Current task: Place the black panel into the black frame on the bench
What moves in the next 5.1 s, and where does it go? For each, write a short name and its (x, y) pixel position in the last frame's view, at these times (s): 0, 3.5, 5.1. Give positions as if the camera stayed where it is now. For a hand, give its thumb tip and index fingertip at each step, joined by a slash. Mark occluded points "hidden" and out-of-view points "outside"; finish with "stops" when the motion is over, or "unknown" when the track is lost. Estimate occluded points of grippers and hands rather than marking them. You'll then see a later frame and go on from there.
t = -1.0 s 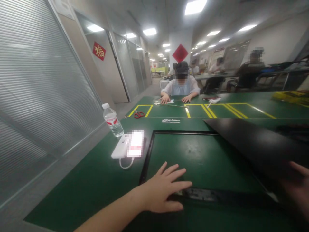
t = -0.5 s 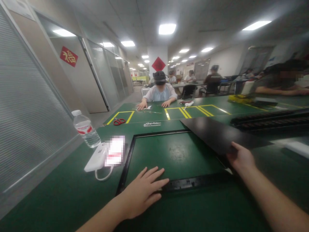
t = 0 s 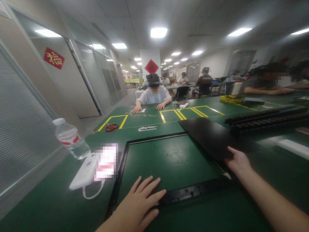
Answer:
black flat display panel: (214, 137) (159, 155) (165, 159)
left hand: (153, 212)/(167, 193) (104, 169)/(109, 155) (128, 175)/(122, 165)
right hand: (225, 148)/(226, 143) (203, 146)/(199, 146) unknown

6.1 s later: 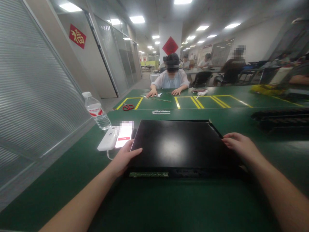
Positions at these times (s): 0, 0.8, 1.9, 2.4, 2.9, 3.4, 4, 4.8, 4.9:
left hand: (146, 149)/(141, 141) (138, 148)/(142, 139) (140, 148)/(141, 138) (142, 148)/(143, 137) stops

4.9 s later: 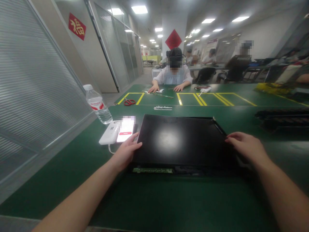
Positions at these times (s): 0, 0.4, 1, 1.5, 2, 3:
left hand: (145, 144)/(141, 133) (145, 144)/(144, 132) (144, 147)/(145, 136) (145, 148)/(146, 137) stops

